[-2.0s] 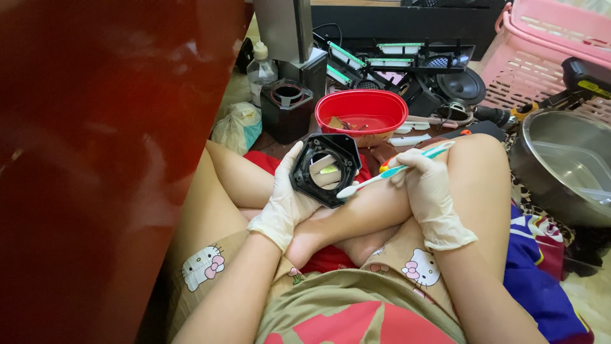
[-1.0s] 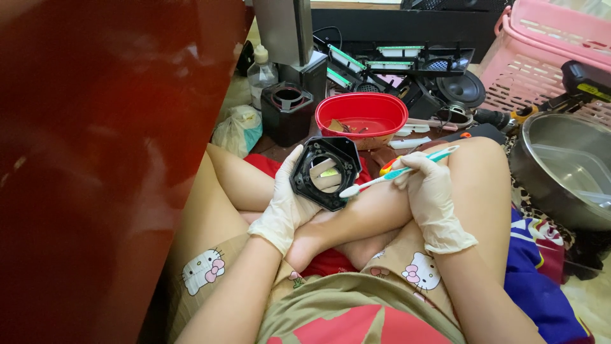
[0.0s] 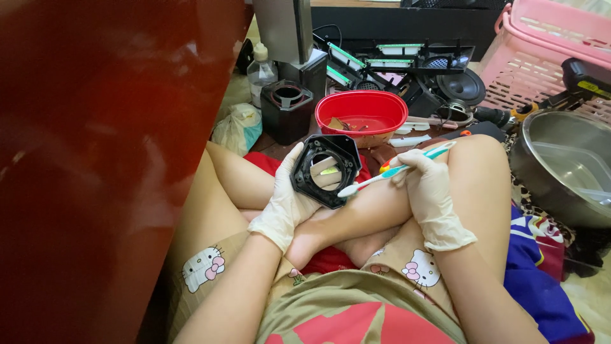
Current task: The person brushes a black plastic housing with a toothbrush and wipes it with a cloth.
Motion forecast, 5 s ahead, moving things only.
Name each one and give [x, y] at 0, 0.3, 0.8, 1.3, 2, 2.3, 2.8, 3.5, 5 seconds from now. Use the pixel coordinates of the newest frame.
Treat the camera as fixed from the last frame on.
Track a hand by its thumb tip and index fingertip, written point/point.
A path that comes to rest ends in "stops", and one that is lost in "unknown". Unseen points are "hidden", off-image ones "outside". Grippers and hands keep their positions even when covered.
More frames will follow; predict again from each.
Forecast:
white and teal toothbrush: [396, 170] [397, 170] [395, 171] [398, 169] [396, 169] [395, 171] [399, 169] [408, 159] [396, 153]
right hand: [405, 155]/[400, 160] [406, 155]/[399, 162] [402, 157]/[395, 162] [409, 154]/[402, 158] [403, 155]/[396, 162] [404, 156]/[396, 162] [406, 155]/[399, 160] [421, 146]/[408, 148] [410, 142]/[397, 140]

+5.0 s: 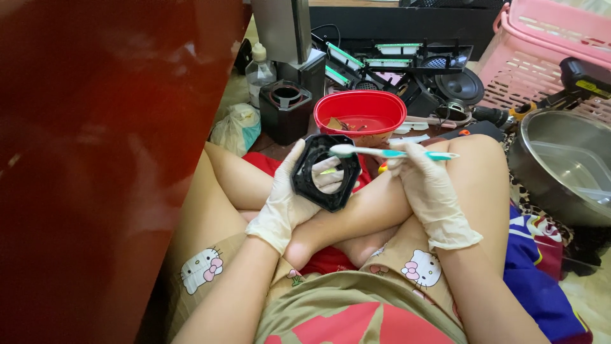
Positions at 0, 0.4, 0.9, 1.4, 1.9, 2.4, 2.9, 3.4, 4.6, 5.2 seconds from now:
black octagonal speaker faceplate with red ring: [326, 172] [301, 162] [301, 164] [327, 166] [329, 166] [329, 168] stops
white and teal toothbrush: [394, 154] [417, 142] [419, 145] [406, 146] [385, 151] [382, 151] [373, 160] [383, 152] [375, 170] [368, 164]
left hand: [299, 138]/[330, 154] [247, 138]/[323, 133] [293, 140]/[315, 144] [307, 150]/[307, 148] [302, 141]/[312, 148] [302, 140]/[312, 148] [302, 139]/[313, 148] [303, 140]/[313, 147] [300, 137]/[313, 147] [293, 138]/[312, 147]
right hand: [408, 142]/[395, 140] [438, 138]/[424, 136] [441, 135]/[425, 138] [422, 138]/[405, 133] [387, 149]/[380, 136] [380, 150]/[377, 138] [368, 157]/[364, 144] [380, 150]/[375, 139] [373, 165]/[367, 162] [361, 164]/[360, 156]

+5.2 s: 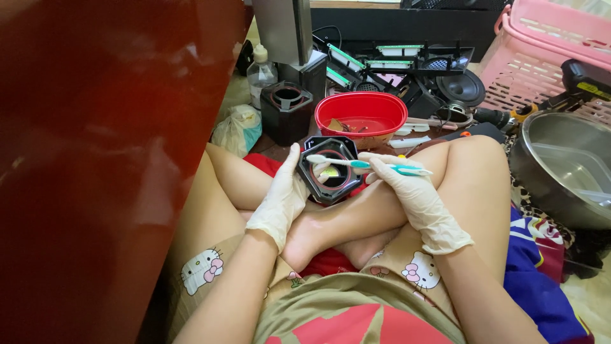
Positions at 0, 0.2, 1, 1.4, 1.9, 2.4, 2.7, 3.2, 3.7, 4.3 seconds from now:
black octagonal speaker faceplate with red ring: [330, 172] [331, 170] [331, 174] [325, 167] [308, 165] [315, 169] stops
white and teal toothbrush: [368, 165] [371, 169] [379, 161] [369, 169] [389, 161] [366, 179] [379, 177] [385, 166] [388, 170] [378, 176]
left hand: [294, 139]/[313, 148] [296, 138]/[315, 148] [297, 139]/[312, 149] [286, 142]/[302, 150] [261, 151]/[277, 158] [282, 144]/[289, 153] [284, 148]/[286, 153] stops
right hand: [361, 165]/[361, 157] [364, 161]/[366, 157] [377, 152]/[370, 149] [367, 158]/[369, 154] [393, 149]/[389, 154] [362, 177]/[361, 170] [372, 161]/[375, 162] [387, 146]/[386, 155] [392, 147]/[385, 158] [376, 156]/[370, 167]

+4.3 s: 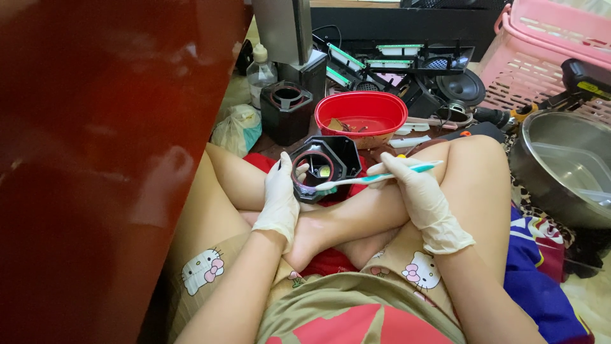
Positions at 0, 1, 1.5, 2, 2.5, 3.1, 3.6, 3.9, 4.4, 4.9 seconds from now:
black octagonal speaker faceplate with red ring: [315, 170] [314, 171] [316, 169] [326, 177] [334, 182] [330, 178] [333, 183] [313, 169] [334, 184] [319, 170]
white and teal toothbrush: [379, 177] [376, 179] [379, 169] [389, 160] [402, 153] stops
left hand: [282, 152]/[286, 155] [280, 151]/[285, 156] [281, 150]/[285, 155] [294, 149]/[304, 156] [308, 150]/[323, 159] [300, 151]/[314, 156] [310, 152]/[325, 158] [282, 150]/[297, 153] [309, 153]/[325, 159] [288, 150]/[304, 154]
right hand: [377, 156]/[371, 167] [368, 161]/[374, 169] [372, 155]/[373, 162] [401, 141]/[392, 145] [434, 134]/[408, 142] [426, 132]/[402, 138] [426, 137]/[406, 143] stops

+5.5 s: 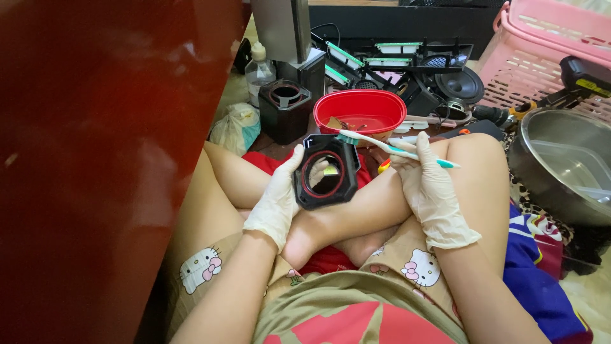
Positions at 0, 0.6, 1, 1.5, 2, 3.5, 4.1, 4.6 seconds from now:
black octagonal speaker faceplate with red ring: [325, 175] [322, 171] [307, 161] [296, 153] [301, 156] [295, 162] [291, 159] [273, 151]
white and teal toothbrush: [399, 150] [399, 148] [395, 153] [398, 149] [544, 127] hidden hidden hidden
left hand: [296, 147]/[312, 153] [290, 145]/[306, 150] [271, 145]/[288, 148] [261, 141]/[276, 143] [265, 145]/[285, 144] [260, 147]/[277, 150] [257, 146]/[274, 150] [239, 144]/[257, 144]
right hand: [425, 129]/[407, 138] [427, 129]/[406, 136] [416, 133]/[399, 140] [419, 133]/[404, 135] [559, 126]/[553, 120] [384, 120]/[388, 124] [351, 130]/[357, 146] [349, 151]/[356, 153]

